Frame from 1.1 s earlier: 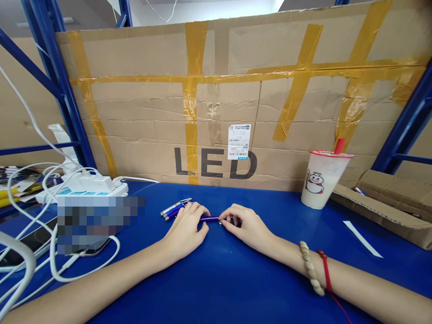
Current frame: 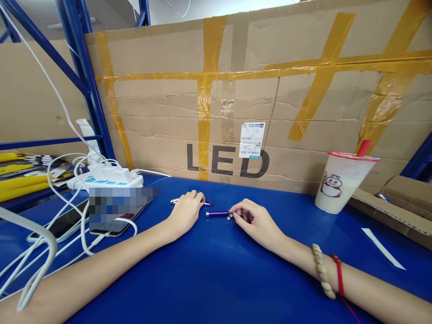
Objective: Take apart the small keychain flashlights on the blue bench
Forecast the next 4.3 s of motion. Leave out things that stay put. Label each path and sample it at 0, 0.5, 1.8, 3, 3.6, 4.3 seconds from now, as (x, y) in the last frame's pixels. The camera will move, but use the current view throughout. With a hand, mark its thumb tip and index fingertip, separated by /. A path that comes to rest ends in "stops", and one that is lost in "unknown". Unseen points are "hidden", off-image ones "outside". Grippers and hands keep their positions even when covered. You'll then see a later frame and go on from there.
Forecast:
purple keychain flashlight: (203, 203) (219, 208) (223, 209) (228, 219) (226, 215) (227, 220)
left hand: (201, 200)/(202, 202) (217, 205)/(221, 206) (220, 207)/(219, 215) (227, 217)/(224, 225) (226, 215)/(224, 219) (226, 216)/(223, 216)
right hand: (235, 214)/(229, 213) (228, 221)/(225, 209) (231, 215)/(225, 214) (230, 228)/(233, 232) (228, 222)/(222, 213) (226, 228)/(223, 226)

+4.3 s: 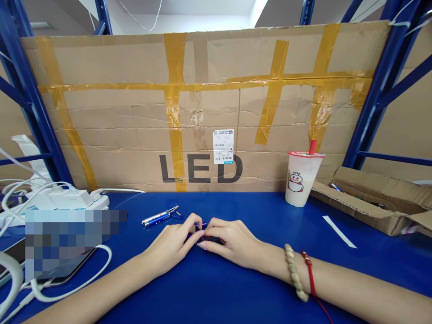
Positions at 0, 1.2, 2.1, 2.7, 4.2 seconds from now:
purple keychain flashlight: (202, 234) (199, 228) (200, 223) (197, 227) (198, 233)
left hand: (202, 230)/(199, 230) (201, 229)/(200, 225) (198, 224)/(197, 230) (199, 228)/(200, 233) (202, 234)/(198, 241)
right hand: (201, 244)/(200, 241) (205, 240)/(199, 235) (206, 230)/(198, 217) (204, 237)/(197, 226) (206, 240)/(211, 249)

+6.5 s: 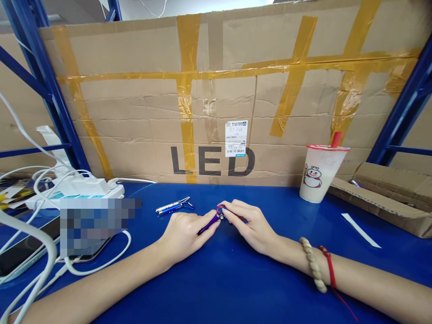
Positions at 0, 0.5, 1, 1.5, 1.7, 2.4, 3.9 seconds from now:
purple flashlight cap with clip: (221, 208) (221, 208) (229, 196) (233, 207) (233, 208) hidden hidden
left hand: (215, 222)/(219, 213) (218, 225)/(219, 216) (213, 217)/(215, 213) (214, 221)/(214, 220) (214, 221)/(214, 220) (216, 221)/(217, 222) (219, 227)/(219, 223)
right hand: (225, 211)/(218, 215) (226, 213)/(218, 216) (232, 195)/(234, 212) (229, 205)/(225, 208) (230, 208)/(223, 208) (222, 217)/(218, 217) (222, 214)/(220, 215)

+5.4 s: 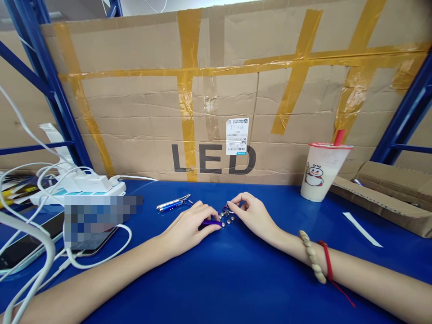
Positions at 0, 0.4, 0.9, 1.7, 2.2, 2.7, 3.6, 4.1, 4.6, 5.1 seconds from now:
blue keychain flashlight: (171, 207) (171, 207) (171, 207) (171, 207) (171, 207) (171, 207) (188, 201) (186, 201) (190, 200) (205, 213)
left hand: (219, 226)/(218, 222) (220, 229)/(219, 224) (218, 225)/(217, 222) (217, 224)/(215, 221) (217, 224)/(216, 221) (218, 224)/(217, 222) (185, 208)/(194, 199) (185, 202)/(187, 200) (192, 195)/(199, 197) (208, 210)/(216, 210)
right hand: (228, 202)/(230, 208) (231, 209)/(236, 212) (229, 211)/(232, 215) (224, 211)/(227, 215) (224, 211)/(228, 214) (224, 210)/(227, 215) (225, 209)/(229, 213) (224, 209)/(229, 214) (223, 211)/(226, 215) (216, 226)/(216, 220)

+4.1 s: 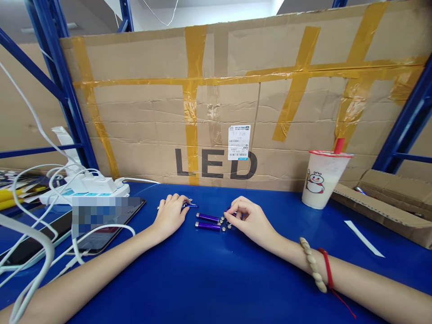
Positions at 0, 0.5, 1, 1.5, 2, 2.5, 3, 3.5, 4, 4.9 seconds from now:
blue keychain flashlight: (188, 204) (192, 204) (207, 217) (213, 219) stops
left hand: (187, 206)/(189, 204) (194, 199)/(201, 201) (209, 214)/(217, 214) (212, 216)/(220, 219) (209, 218)/(221, 217) (209, 219)/(221, 216) (214, 214)/(217, 220) (216, 217)/(218, 221) (217, 218)/(219, 217) (218, 223)/(220, 219)
right hand: (225, 214)/(230, 219) (224, 215)/(227, 219) (217, 230)/(217, 224) (218, 232)/(218, 228) (218, 230)/(218, 224) (219, 230)/(219, 225) (222, 222)/(222, 226) (222, 224)/(223, 225) (222, 222)/(220, 223) (223, 225)/(222, 226)

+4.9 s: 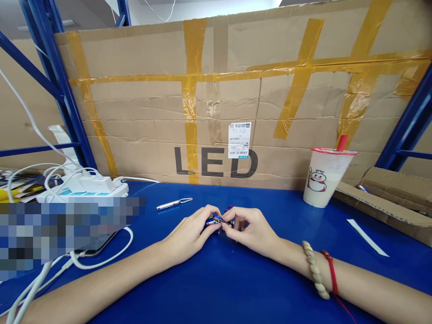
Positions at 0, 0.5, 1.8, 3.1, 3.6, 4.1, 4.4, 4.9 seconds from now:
blue keychain flashlight: (214, 219) (207, 212) (213, 219) (212, 221) stops
left hand: (218, 223)/(220, 219) (213, 214)/(214, 208) (218, 220)/(214, 226) (215, 220)/(205, 231) (217, 221)/(208, 233) (217, 217)/(217, 217) (218, 221)/(216, 219) (220, 223)/(215, 224)
right hand: (223, 225)/(222, 226) (226, 214)/(216, 205) (225, 219)/(213, 210) (218, 235)/(220, 233) (221, 231)/(223, 235) (228, 211)/(225, 218) (227, 212)/(223, 215) (227, 213)/(222, 214)

